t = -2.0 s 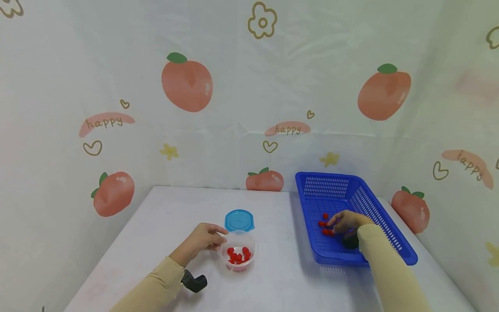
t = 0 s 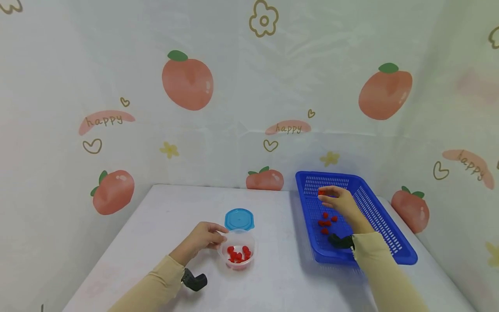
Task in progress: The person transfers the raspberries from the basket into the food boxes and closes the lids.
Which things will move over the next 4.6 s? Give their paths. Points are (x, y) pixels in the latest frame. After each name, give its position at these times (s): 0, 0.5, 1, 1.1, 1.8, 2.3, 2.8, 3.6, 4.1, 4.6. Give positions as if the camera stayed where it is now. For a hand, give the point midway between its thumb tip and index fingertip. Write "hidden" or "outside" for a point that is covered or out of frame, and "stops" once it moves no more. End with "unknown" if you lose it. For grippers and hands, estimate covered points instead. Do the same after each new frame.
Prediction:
red raspberry: (321, 192) (294, 197) (264, 226) (260, 231) (251, 240) (251, 241) (251, 242) (237, 247) stops
right hand: (319, 195) (289, 198) (258, 229) (254, 234) (245, 243) (244, 245) (244, 245) (248, 240) (297, 191) (325, 187)

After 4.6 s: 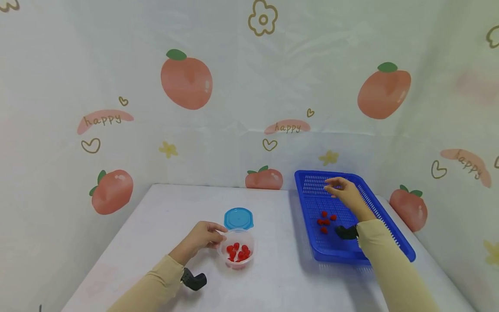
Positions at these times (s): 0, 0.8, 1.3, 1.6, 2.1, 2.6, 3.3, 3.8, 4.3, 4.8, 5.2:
red raspberry: (326, 222) (326, 222) (326, 222) (326, 222) (326, 220) (324, 199) (306, 184) (277, 206) (254, 234) (251, 241) (246, 250)
right hand: (324, 186) (330, 218) (329, 225) (329, 227) (328, 224) (323, 203) (305, 187) (275, 210) (252, 238) (249, 245) (250, 246)

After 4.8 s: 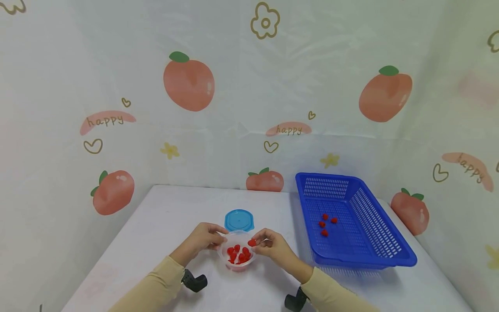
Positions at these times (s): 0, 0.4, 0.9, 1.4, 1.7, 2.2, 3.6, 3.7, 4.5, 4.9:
red raspberry: (252, 243) (246, 252) hidden hidden hidden hidden hidden hidden hidden hidden
red raspberry: (324, 232) (324, 232) (324, 232) (324, 232) (324, 232) (324, 232) (324, 232) (324, 232) (323, 230) (322, 204)
right hand: (250, 247) (250, 247) (250, 248) (256, 245) (270, 226) (305, 186) (324, 233) (325, 234) (324, 232) (319, 206)

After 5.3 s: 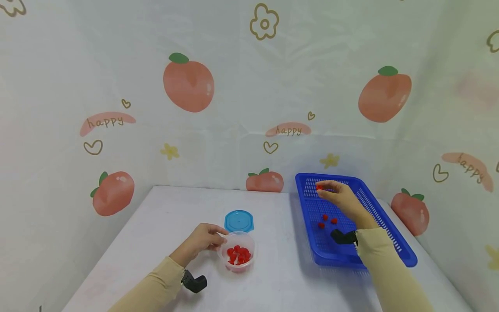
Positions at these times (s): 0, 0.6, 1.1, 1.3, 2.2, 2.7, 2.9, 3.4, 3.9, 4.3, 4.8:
red raspberry: (319, 187) (291, 199) (266, 224) (261, 232) (252, 244) (251, 246) (246, 255) hidden hidden hidden hidden
right hand: (316, 190) (288, 202) (261, 227) (256, 234) (247, 248) (247, 250) (248, 251) (249, 250) (253, 238) (284, 195) (332, 177)

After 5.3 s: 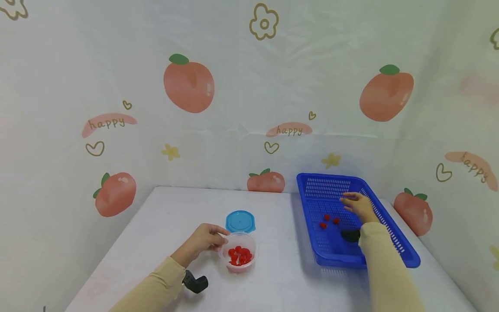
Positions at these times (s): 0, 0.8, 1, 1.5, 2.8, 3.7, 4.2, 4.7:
red raspberry: (336, 221) (336, 221) (336, 221) (337, 221) (320, 182) (269, 216) (255, 236) (251, 245)
right hand: (341, 198) (338, 214) (338, 218) (336, 225) (317, 184) (267, 219) (251, 240) (247, 249)

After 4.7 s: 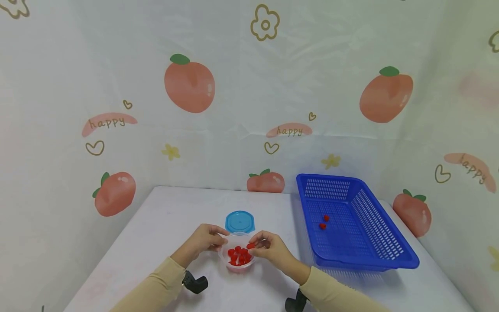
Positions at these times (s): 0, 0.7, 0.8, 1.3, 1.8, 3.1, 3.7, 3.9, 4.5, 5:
right hand: (247, 249) (247, 250) (246, 250) (247, 250) (251, 239) (333, 186) (329, 210) (329, 213) (326, 223) (325, 222)

